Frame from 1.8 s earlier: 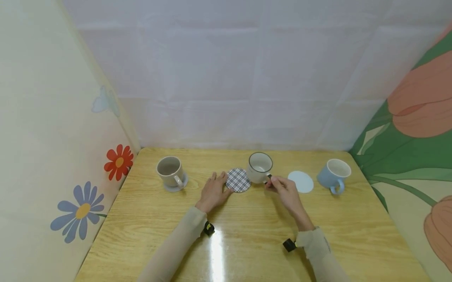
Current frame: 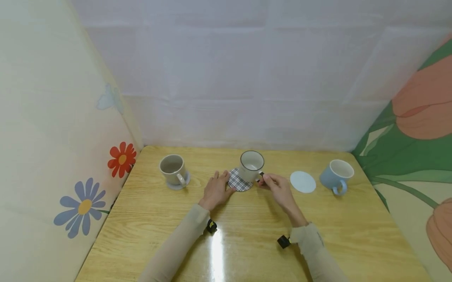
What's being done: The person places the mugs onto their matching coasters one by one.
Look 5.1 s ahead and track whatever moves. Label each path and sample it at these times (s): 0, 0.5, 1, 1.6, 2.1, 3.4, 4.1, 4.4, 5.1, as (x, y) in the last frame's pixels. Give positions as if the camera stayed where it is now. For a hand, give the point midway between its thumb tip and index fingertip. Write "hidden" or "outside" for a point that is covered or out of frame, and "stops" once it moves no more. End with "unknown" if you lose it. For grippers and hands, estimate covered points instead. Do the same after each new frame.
white mug with black rim: (251, 166) (250, 166) (249, 166) (247, 167) (245, 169) stops
right hand: (266, 180) (265, 179) (263, 180) (261, 182) (259, 182) (256, 183) stops

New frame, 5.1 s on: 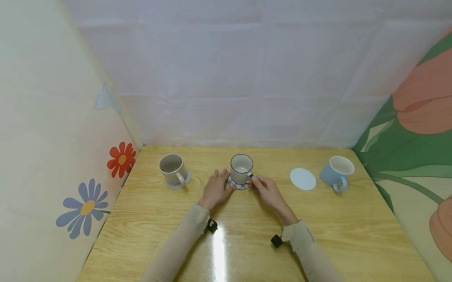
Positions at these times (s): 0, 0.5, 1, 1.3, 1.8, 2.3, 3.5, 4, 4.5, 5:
left hand: (236, 180) (236, 181) (235, 181) (231, 177) (234, 168) (243, 167) (263, 166) (271, 167) (279, 167) (286, 169)
right hand: (255, 182) (255, 182) (257, 182) (259, 183) (267, 183) (278, 182) (307, 179) (318, 177) (325, 177) (335, 177)

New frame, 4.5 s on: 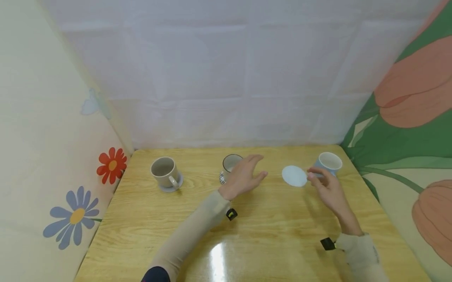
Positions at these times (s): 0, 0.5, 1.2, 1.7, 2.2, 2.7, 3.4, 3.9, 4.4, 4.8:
left hand: (270, 165) (278, 167) (287, 167) (292, 167) (291, 167) (290, 169) (291, 174) stops
right hand: (315, 173) (324, 172) (335, 171) (339, 172) (342, 173) (344, 175) (337, 181) stops

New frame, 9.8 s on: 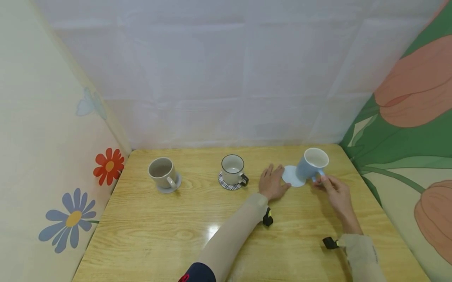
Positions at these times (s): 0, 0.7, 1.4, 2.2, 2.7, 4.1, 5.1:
light blue mug: (312, 164) (309, 165) (306, 164) (302, 166) (300, 167) stops
right hand: (325, 181) (323, 181) (320, 181) (316, 182) (314, 182) stops

